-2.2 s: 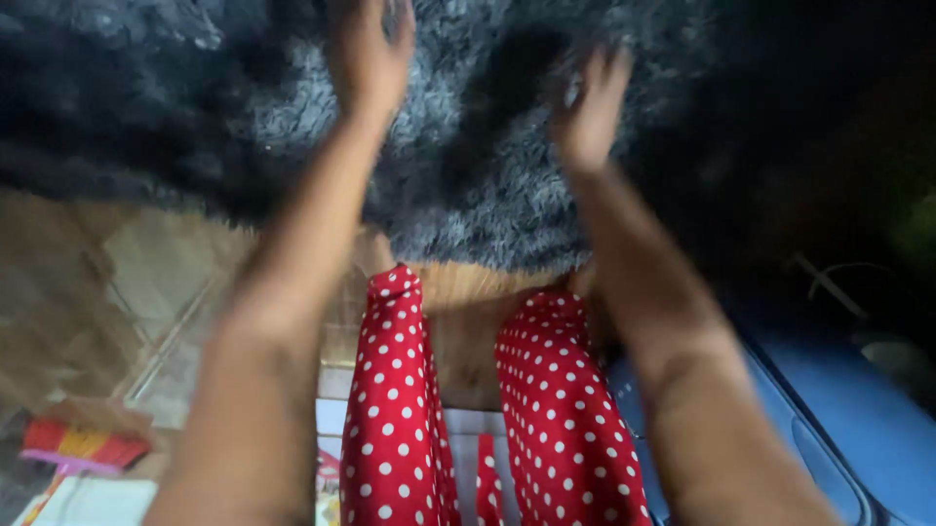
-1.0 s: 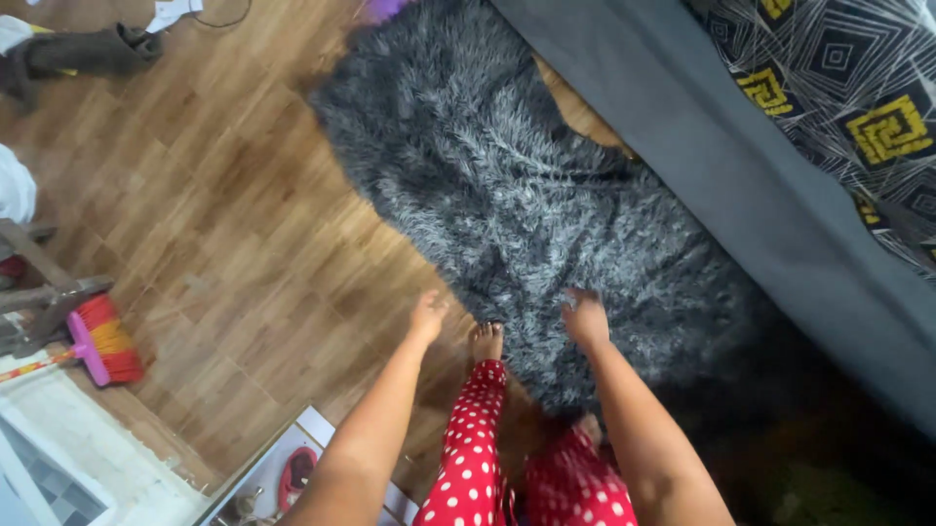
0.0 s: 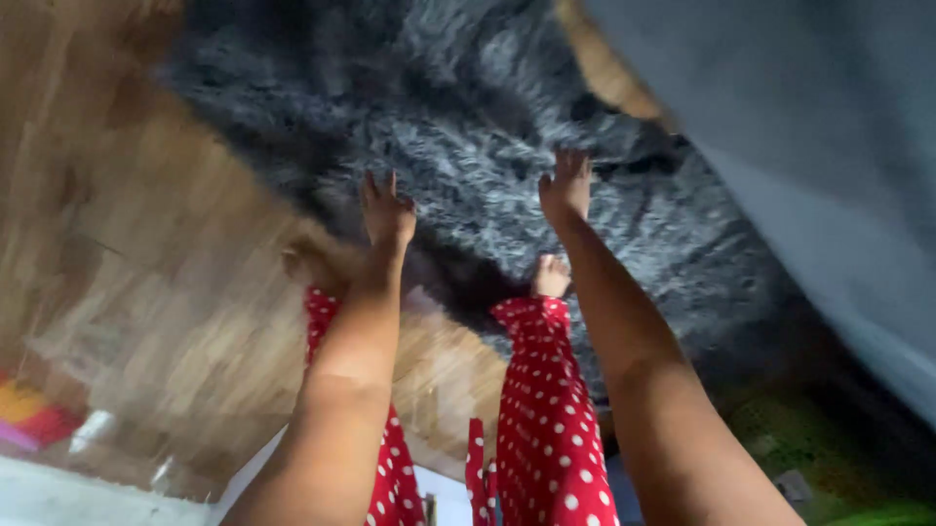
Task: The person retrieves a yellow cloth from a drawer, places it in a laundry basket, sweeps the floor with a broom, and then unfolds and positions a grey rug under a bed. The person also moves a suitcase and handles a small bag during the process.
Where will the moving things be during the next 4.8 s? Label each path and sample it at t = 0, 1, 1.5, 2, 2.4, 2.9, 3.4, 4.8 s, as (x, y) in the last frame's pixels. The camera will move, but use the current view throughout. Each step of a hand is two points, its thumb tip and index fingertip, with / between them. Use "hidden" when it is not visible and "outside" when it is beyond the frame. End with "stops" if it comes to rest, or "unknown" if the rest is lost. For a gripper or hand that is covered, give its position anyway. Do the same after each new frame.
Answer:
dark grey shaggy rug: (512, 183) (498, 185) (489, 158) (477, 160) (554, 217) stops
left hand: (414, 201)/(390, 170) (268, 131)/(271, 129) (215, 157)/(189, 150) (291, 167)/(234, 118) (293, 244)/(263, 204) (178, 368)/(161, 323) outside unknown
right hand: (546, 174)/(554, 146) (421, 43)/(419, 14) unknown

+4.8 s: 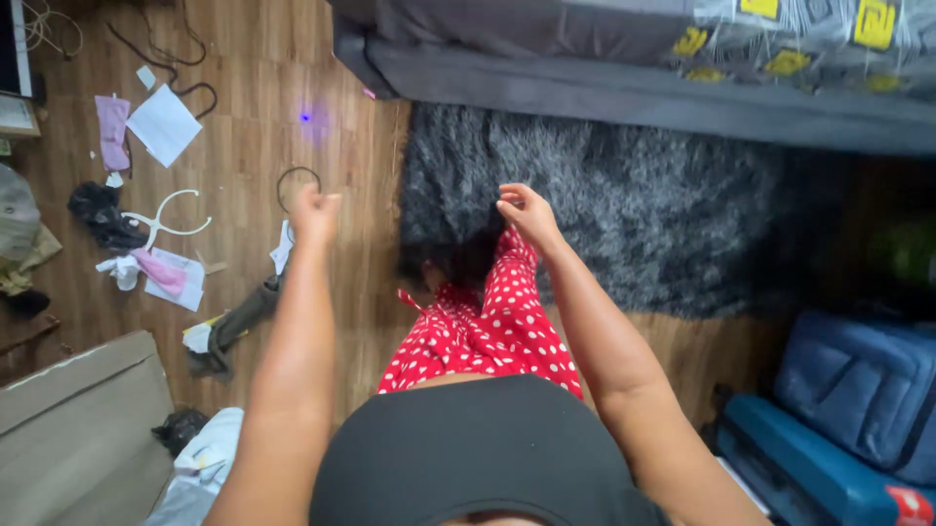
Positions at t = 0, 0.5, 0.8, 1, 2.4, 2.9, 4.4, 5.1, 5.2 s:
left hand: (341, 196)/(315, 183) (436, 119)/(414, 98) (442, 142)/(427, 126) (456, 117)/(445, 100) (770, 207)/(785, 186) (628, 210)/(620, 185) (827, 343)/(815, 319) (854, 343)/(846, 320) (852, 345)/(842, 322)
right hand: (501, 201)/(503, 186) (569, 100)/(569, 88) (561, 93)/(560, 81) (575, 103)/(579, 90) (558, 428)/(562, 424) (676, 417)/(685, 406) (933, 475)/(922, 462) outside/(932, 380) outside

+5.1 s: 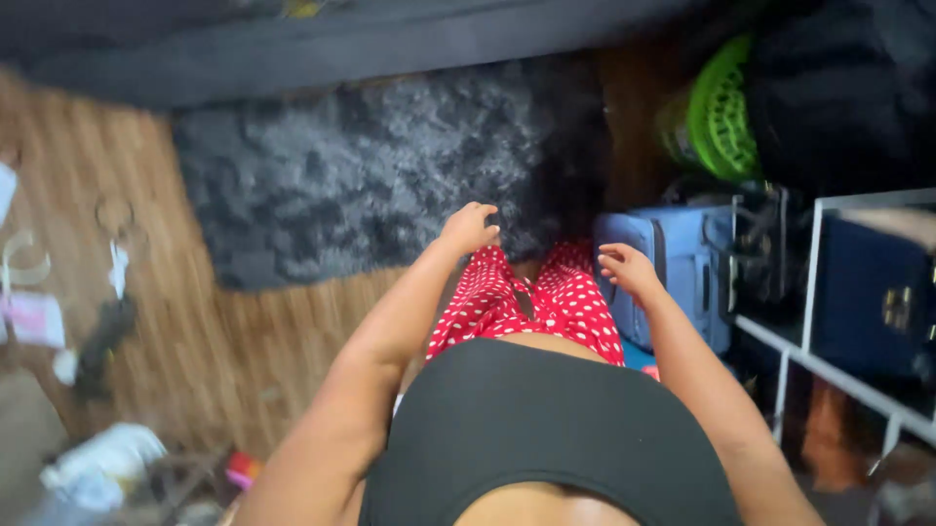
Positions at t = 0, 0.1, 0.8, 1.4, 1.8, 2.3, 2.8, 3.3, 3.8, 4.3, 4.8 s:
small olive-grey ribbed mat: (102, 343) (102, 343) (102, 343) (102, 343) (102, 343) (102, 343) (102, 343) (102, 343) (102, 343) (14, 372) outside
left hand: (495, 230)/(493, 210) (492, 232)/(488, 213) (432, 249)/(414, 239) (265, 382)/(260, 385) (168, 465)/(180, 456) (176, 497)/(188, 499) (104, 474)/(105, 474) (105, 393)/(114, 392) (115, 387)/(131, 384) (122, 392)/(134, 388) (71, 460)/(86, 453)
right hand: (602, 260)/(602, 250) (599, 237)/(597, 228) (547, 180)/(542, 173) (308, 281)/(304, 274) (165, 321)/(191, 318) (116, 451)/(125, 436) (70, 415)/(81, 405) (105, 313)/(114, 310) (145, 305)/(146, 298) (8, 342)/(1, 334) outside

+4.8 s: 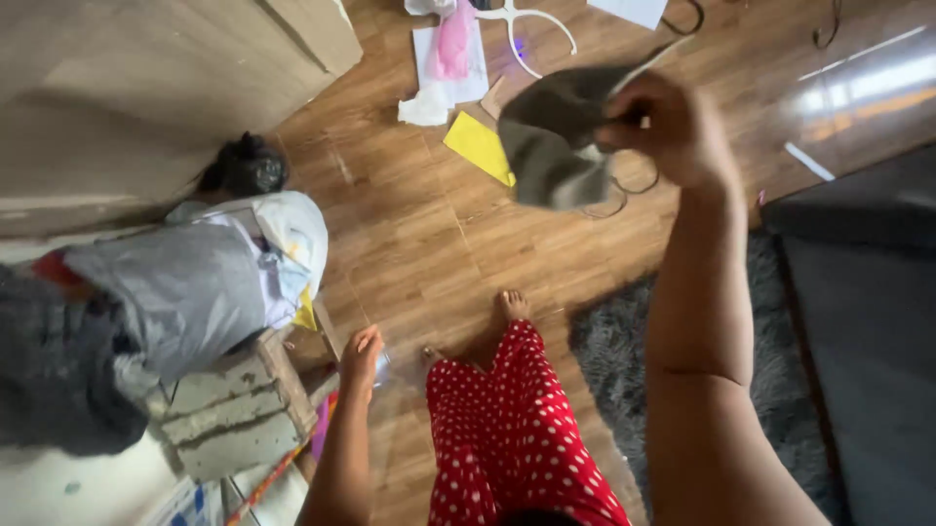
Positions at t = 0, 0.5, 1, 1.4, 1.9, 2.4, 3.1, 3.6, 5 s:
small olive-grey ribbed mat: (559, 134) (687, 117) (616, 112) (613, 178) (739, 185) (511, 249) outside outside outside
pink and orange broom: (322, 427) (322, 427) (322, 427) (322, 427) (322, 427) (322, 427) (322, 427) (322, 427) (413, 425)
left hand: (378, 327)/(377, 318) (444, 290)/(440, 278) (500, 235)/(479, 206) (566, 233)/(543, 202) (525, 274)/(500, 250) (531, 388)/(504, 360) outside outside outside
right hand: (609, 128)/(621, 107) (766, 66)/(794, 36) (708, 77)/(706, 68) (793, 59)/(784, 55) (765, 121)/(732, 120) (562, 277)/(559, 244) outside outside outside

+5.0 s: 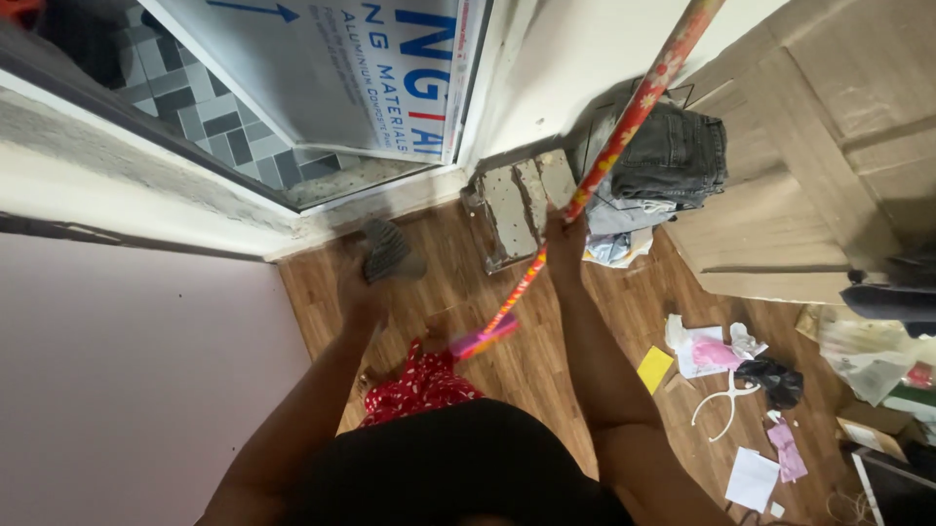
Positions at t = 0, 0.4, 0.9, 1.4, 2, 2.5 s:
small olive-grey ribbed mat: (389, 254) (405, 258) (396, 270) (355, 308) (401, 352) (396, 340)
pink and orange broom: (484, 338) (532, 319) (522, 329) stops
left hand: (379, 273)/(371, 249) (389, 283)/(382, 269) (387, 288)/(380, 271) (336, 327)/(323, 308) (280, 374)/(273, 370) (286, 349)/(282, 346)
right hand: (549, 213)/(556, 219) (560, 191)/(570, 197) (403, 269)/(412, 247) (371, 327)/(375, 311) (542, 334)/(547, 330) (502, 289)/(510, 285)

